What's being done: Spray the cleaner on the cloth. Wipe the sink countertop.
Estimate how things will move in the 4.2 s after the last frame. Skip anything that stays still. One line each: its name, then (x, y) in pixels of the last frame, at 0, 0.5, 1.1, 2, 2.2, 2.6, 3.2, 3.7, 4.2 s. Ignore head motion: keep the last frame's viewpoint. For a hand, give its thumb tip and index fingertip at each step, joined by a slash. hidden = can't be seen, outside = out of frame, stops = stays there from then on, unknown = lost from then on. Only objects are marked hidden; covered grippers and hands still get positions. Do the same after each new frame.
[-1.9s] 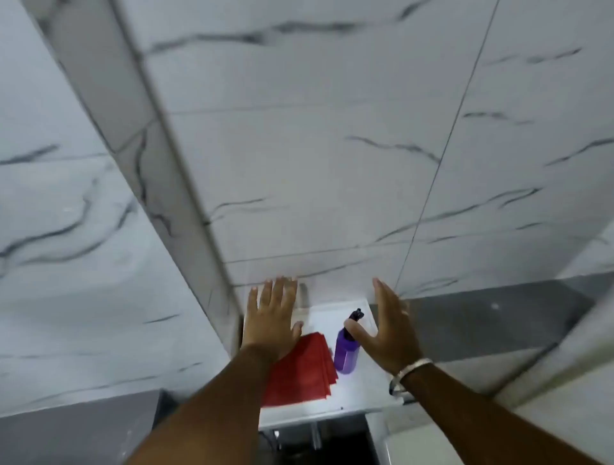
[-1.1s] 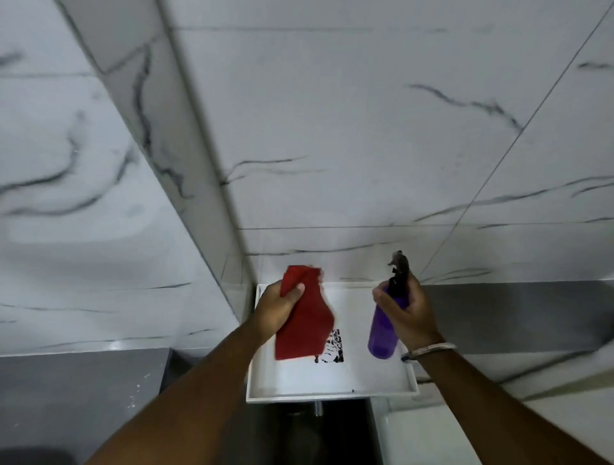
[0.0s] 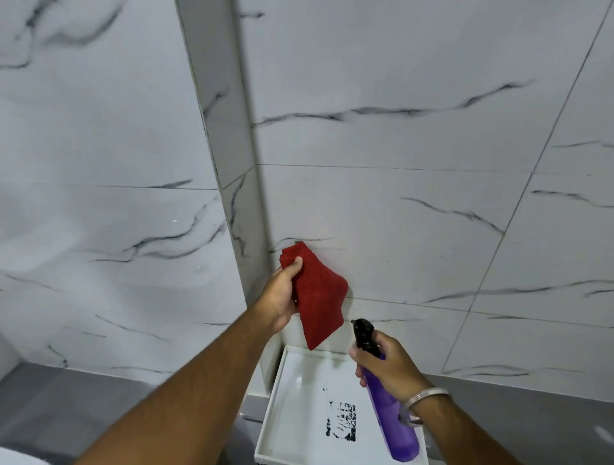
red cloth: (318, 294) (317, 299) (299, 330) (162, 383) (126, 399) (102, 360) (127, 425) (134, 413) (139, 417)
purple spray bottle: (387, 398) (378, 367) (379, 394) (359, 387) (359, 387) hidden hidden hidden hidden
left hand: (301, 260)/(309, 264) (297, 265)/(307, 268) (273, 296)/(283, 294) (134, 365)/(158, 358) (100, 381)/(119, 383) (71, 397)/(91, 372) (60, 397)/(51, 382) stops
right hand: (349, 349)/(352, 348) (338, 321)/(342, 324) (375, 368)/(372, 356) (208, 378)/(202, 375) (164, 378)/(166, 373) (133, 368)/(126, 363) (145, 440)/(143, 408) (152, 418)/(142, 397) (154, 434)/(146, 408)

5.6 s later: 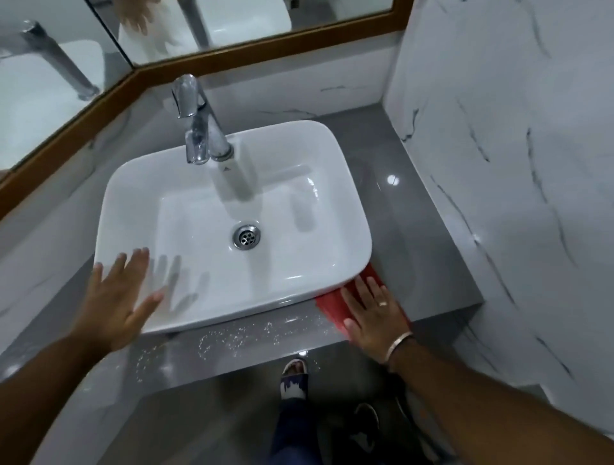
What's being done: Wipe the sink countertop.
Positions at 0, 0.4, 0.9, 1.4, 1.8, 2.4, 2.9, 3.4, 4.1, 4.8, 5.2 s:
red cloth: (357, 305) (326, 320) (367, 304) (217, 356) (297, 330) (387, 295) (230, 350) (404, 290) (160, 357) (106, 372) (42, 395)
left hand: (165, 291)/(147, 255) (161, 293)/(155, 255) (158, 292)/(158, 253) (159, 290)/(158, 252) (160, 292)/(161, 253) (157, 292)/(161, 255) (158, 292)/(160, 258) (154, 290)/(158, 255) outside outside outside
right hand: (356, 319)/(356, 290) (299, 339)/(304, 307) (350, 316)/(364, 293) (225, 373)/(222, 341) (268, 338)/(277, 314) (376, 309)/(392, 284) (218, 382)/(214, 343) (375, 308)/(388, 287) (143, 366)/(155, 333) (99, 383)/(90, 358) (46, 412)/(34, 388)

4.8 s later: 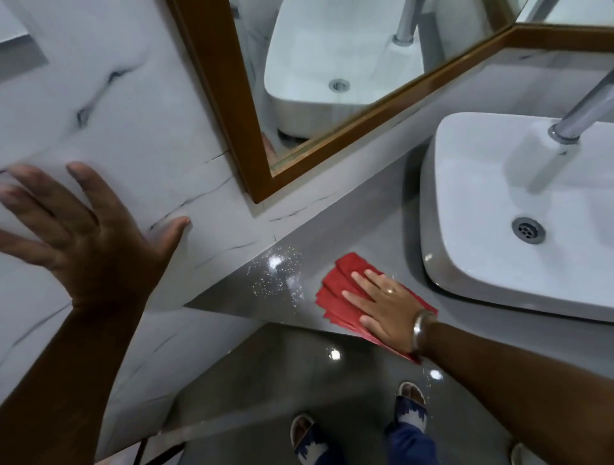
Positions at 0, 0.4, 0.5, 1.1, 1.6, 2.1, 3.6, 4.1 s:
red cloth: (369, 305) (306, 300) (344, 306) (271, 306) (229, 312) (382, 281) (340, 309) (350, 319)
left hand: (175, 219)/(75, 171) (172, 204)/(65, 167) (172, 202)/(62, 169) (175, 202)/(64, 156) (175, 205)/(72, 162) (174, 205)/(68, 167) (220, 252)/(173, 207) (346, 299)/(342, 278)
right hand: (362, 313)/(350, 285) (310, 318)/(297, 291) (337, 325)/(321, 294) (268, 325)/(253, 303) (242, 331)/(215, 321) (358, 280)/(373, 256) (342, 324)/(320, 301) (377, 309)/(377, 292)

